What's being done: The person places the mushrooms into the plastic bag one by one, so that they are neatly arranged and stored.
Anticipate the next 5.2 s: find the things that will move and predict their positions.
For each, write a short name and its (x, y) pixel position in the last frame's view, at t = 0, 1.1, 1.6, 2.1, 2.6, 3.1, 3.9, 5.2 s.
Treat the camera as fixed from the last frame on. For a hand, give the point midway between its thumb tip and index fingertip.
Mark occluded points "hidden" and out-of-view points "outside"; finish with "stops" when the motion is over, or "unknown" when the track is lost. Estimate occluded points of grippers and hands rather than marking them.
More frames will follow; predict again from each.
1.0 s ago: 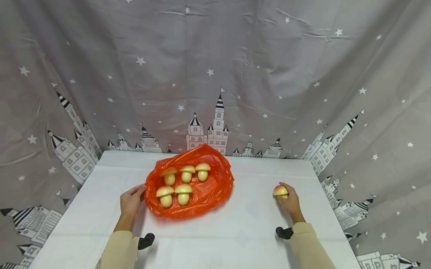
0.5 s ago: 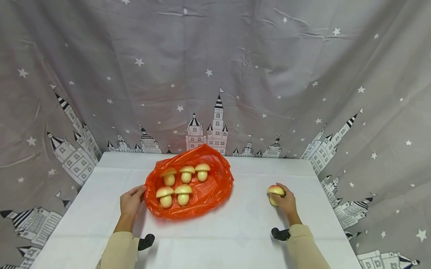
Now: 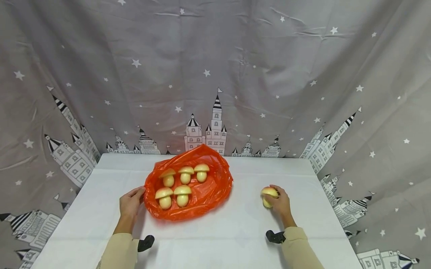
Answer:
yellow toy mushroom: (269, 197) (249, 195) (240, 192) (233, 190) (225, 187) (218, 185) (206, 180) (200, 189)
right hand: (260, 190) (241, 189) (234, 186) (227, 184) (220, 181) (212, 178) (201, 173) (193, 183)

